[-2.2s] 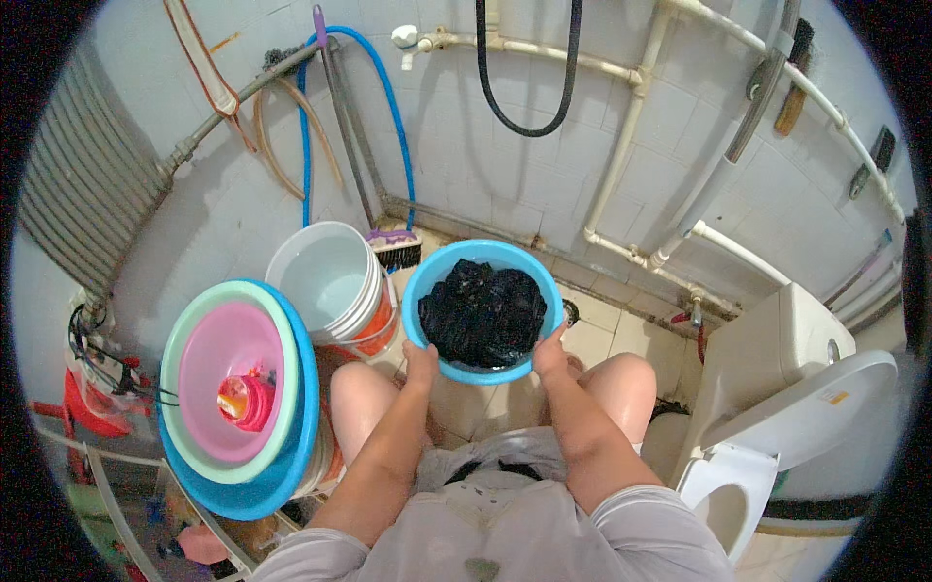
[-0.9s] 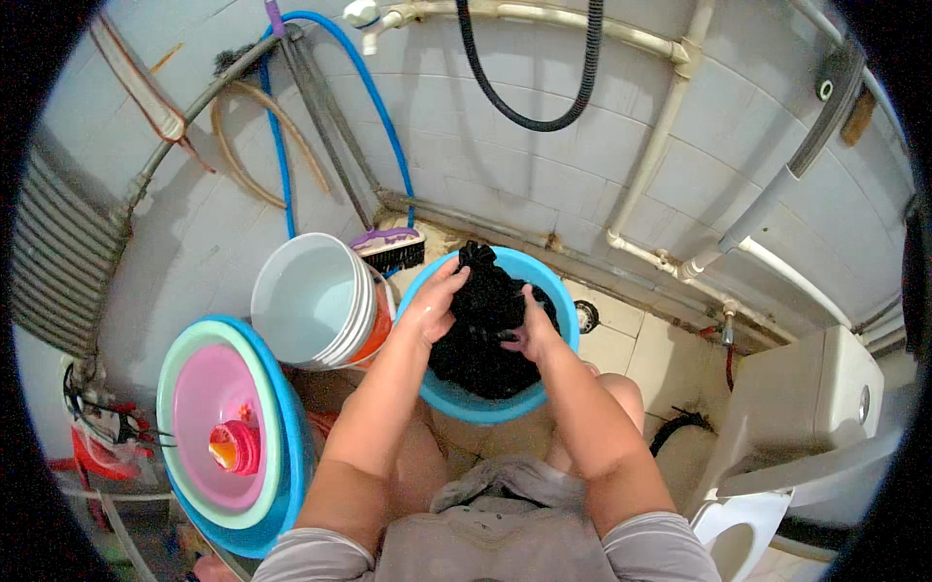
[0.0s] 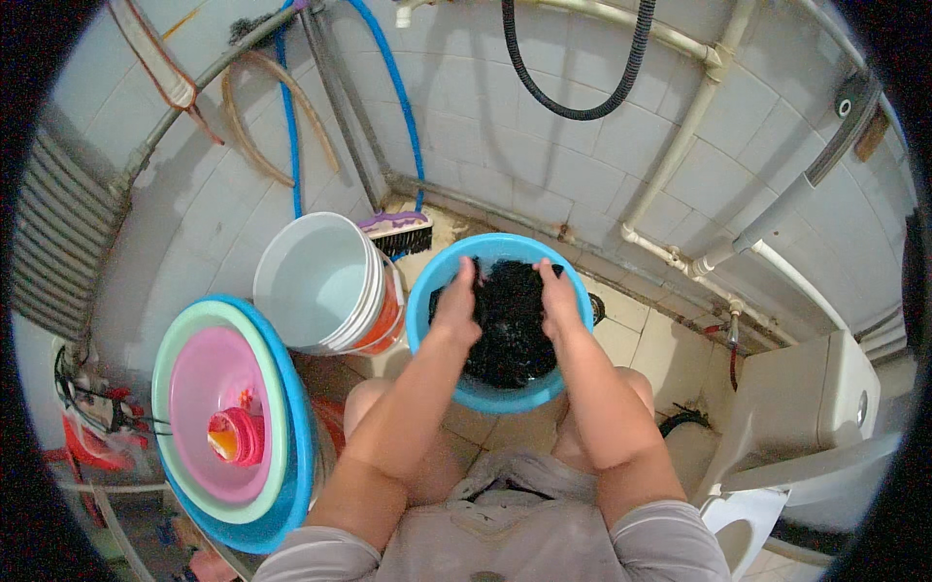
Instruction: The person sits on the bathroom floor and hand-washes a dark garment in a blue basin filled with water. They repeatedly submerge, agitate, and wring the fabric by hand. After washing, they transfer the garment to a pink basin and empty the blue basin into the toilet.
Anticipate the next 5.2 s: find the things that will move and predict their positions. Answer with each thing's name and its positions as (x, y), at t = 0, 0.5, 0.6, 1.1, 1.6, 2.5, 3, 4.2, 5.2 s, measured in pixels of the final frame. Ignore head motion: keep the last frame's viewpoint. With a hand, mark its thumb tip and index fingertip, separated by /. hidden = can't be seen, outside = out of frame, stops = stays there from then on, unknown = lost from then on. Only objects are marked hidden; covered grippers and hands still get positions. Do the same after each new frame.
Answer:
small black garment: (505, 288) (480, 266) (486, 262) (491, 271) (476, 262) (500, 297) (456, 315) (473, 302) (487, 303)
left hand: (463, 258)/(485, 267) (451, 230)/(478, 233) (448, 219)/(470, 223) (414, 216)/(425, 216) (395, 211)/(404, 208) (492, 299)/(488, 286) (461, 265)/(480, 270) (481, 269)/(498, 278) (476, 271)/(487, 287)
right hand: (542, 261)/(539, 265) (491, 301)/(494, 276) (514, 282)/(514, 272) (570, 262)/(559, 238) (552, 251)/(554, 245) (499, 323)/(502, 302) (428, 328)/(441, 317) (436, 327)/(451, 327) (486, 291)/(493, 297)

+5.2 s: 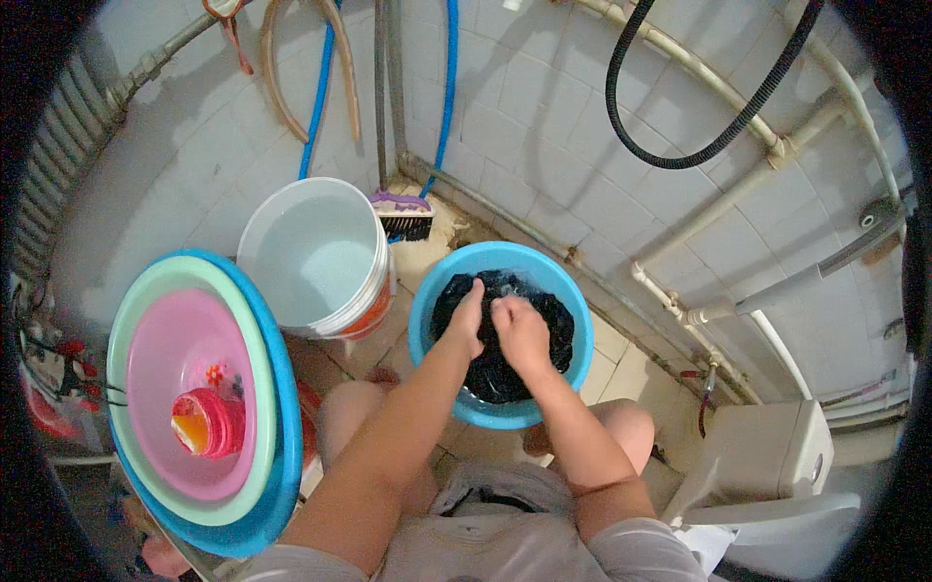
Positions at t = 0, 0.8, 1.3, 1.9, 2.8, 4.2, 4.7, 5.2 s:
small black garment: (491, 314) (493, 310) (500, 315) (518, 301) (535, 292) (524, 301) (507, 297) (486, 310)
left hand: (485, 278)/(488, 295) (487, 289)/(480, 293) (492, 273)/(508, 287) (495, 258)/(516, 268) (522, 276)/(503, 256) (481, 264)/(483, 255) (494, 287)/(494, 271) (479, 271)/(500, 278)
right hand: (499, 303)/(501, 310) (499, 327)/(509, 311) (507, 318)/(511, 301) (537, 285)/(544, 263) (581, 271)/(571, 274) (582, 293)/(582, 278) (498, 326)/(503, 299) (463, 332)/(477, 323)

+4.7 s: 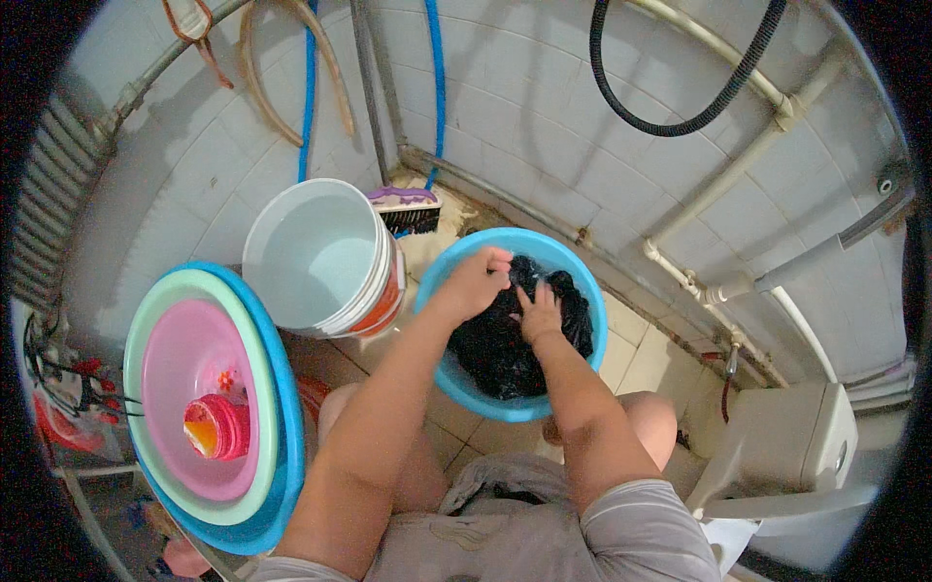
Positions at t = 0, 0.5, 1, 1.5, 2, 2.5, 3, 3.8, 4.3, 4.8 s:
small black garment: (521, 284) (494, 298) (525, 279) (515, 294) (498, 307) (518, 295) (525, 297) (539, 299) (538, 312) (241, 343)
left hand: (504, 274)/(504, 257) (486, 258)/(509, 264) (495, 264)/(497, 273) (501, 272)/(499, 271) (501, 277)/(515, 284) (498, 271)/(492, 266) (506, 263)/(521, 270) (531, 258)/(530, 266) (549, 291)/(534, 295) (250, 332)/(248, 319)
right hand: (515, 314)/(519, 286) (469, 321)/(483, 312) (555, 247)/(565, 247) (529, 288)/(533, 288) (498, 293)/(504, 308) (533, 312)/(537, 306) (544, 282)/(540, 269) (563, 277)/(544, 274) (538, 288)/(521, 288) (502, 283)/(484, 282)

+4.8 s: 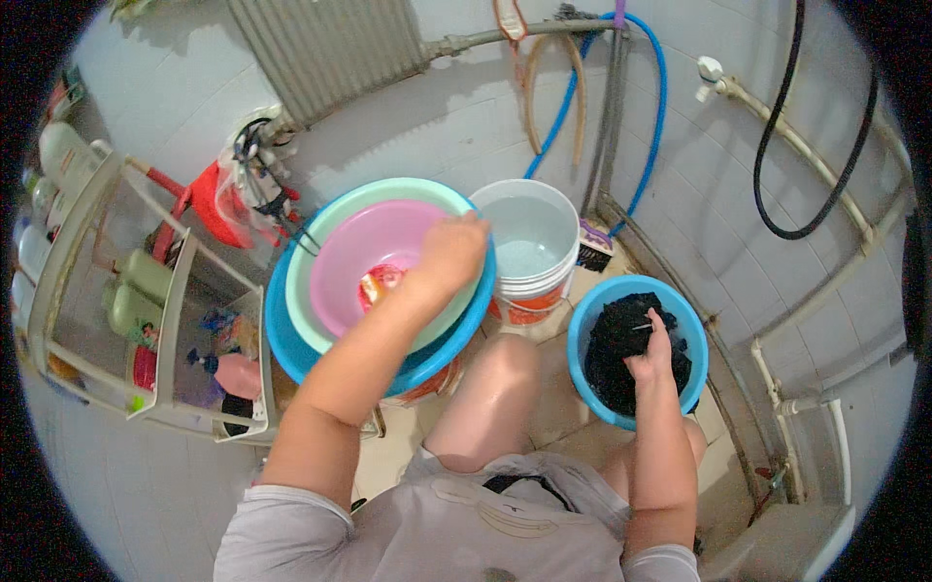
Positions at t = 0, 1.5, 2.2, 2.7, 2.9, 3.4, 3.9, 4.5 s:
small black garment: (463, 247) (679, 314) (671, 322) (659, 310) (663, 312) (676, 315) (671, 318) (655, 324)
left hand: (478, 243)/(477, 236) (636, 277)/(650, 265) (663, 310)/(666, 299) (647, 250)/(647, 256) (647, 252)/(649, 258) (648, 248)/(647, 253) (655, 246)/(658, 248) (654, 285)/(656, 264)
right hand: (649, 308)/(636, 303) (732, 344)/(737, 331) (665, 337)/(680, 320) (679, 345)/(679, 338) (701, 339)/(702, 329) (731, 325)/(726, 321) (728, 331)/(717, 339) (652, 359)/(658, 342)

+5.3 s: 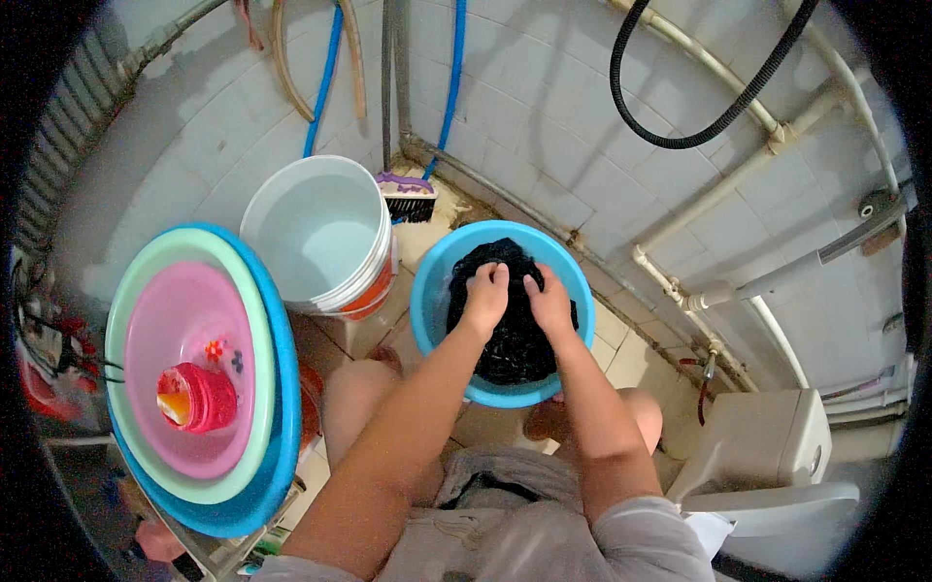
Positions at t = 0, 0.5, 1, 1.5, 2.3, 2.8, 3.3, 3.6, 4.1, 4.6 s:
small black garment: (518, 288) (494, 303) (508, 292) (499, 312) (512, 301) (497, 318) (508, 294) (512, 305) (489, 317) (504, 301)
left hand: (497, 265)/(496, 266) (500, 266)/(521, 270) (488, 268)/(485, 264) (501, 262)/(517, 276) (493, 278)/(488, 274) (506, 264)/(522, 280) (491, 276)/(486, 275) (497, 282)/(493, 278) (505, 268)/(520, 278) (497, 277)/(492, 273)
right hand: (523, 278)/(533, 265) (497, 274)/(509, 282) (516, 313)/(515, 294) (477, 342)/(486, 328) (521, 313)/(523, 293) (465, 337)/(478, 332) (534, 285)/(542, 273) (523, 303)/(529, 293) (462, 333)/(473, 327) (526, 314)/(529, 292)

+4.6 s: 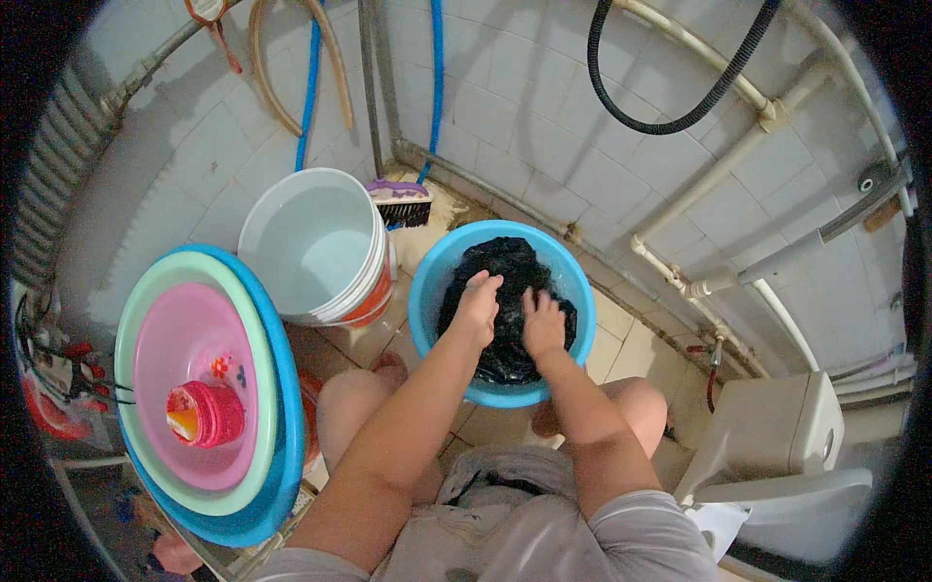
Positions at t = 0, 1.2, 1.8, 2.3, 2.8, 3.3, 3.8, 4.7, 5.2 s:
small black garment: (508, 300) (522, 301) (477, 267) (215, 349) stops
large black garment: (507, 323) (507, 323) (507, 323) (507, 323) (513, 321) (573, 386) (527, 318) (518, 289) (551, 326)
left hand: (498, 277)/(494, 272) (517, 266)/(525, 275) (490, 253)/(474, 266) (339, 246)/(313, 218) (475, 298)/(464, 289) (511, 314)/(510, 281) (488, 306)/(488, 278) (507, 298)/(493, 269) (516, 318)/(512, 248)
right hand: (531, 312)/(533, 290) (546, 281)/(535, 277) (530, 271)/(508, 267) (518, 307)/(516, 303) (524, 325)/(530, 312) (624, 279)/(601, 257) (542, 319)/(551, 272) (512, 291)/(519, 273) (569, 228)/(542, 235)

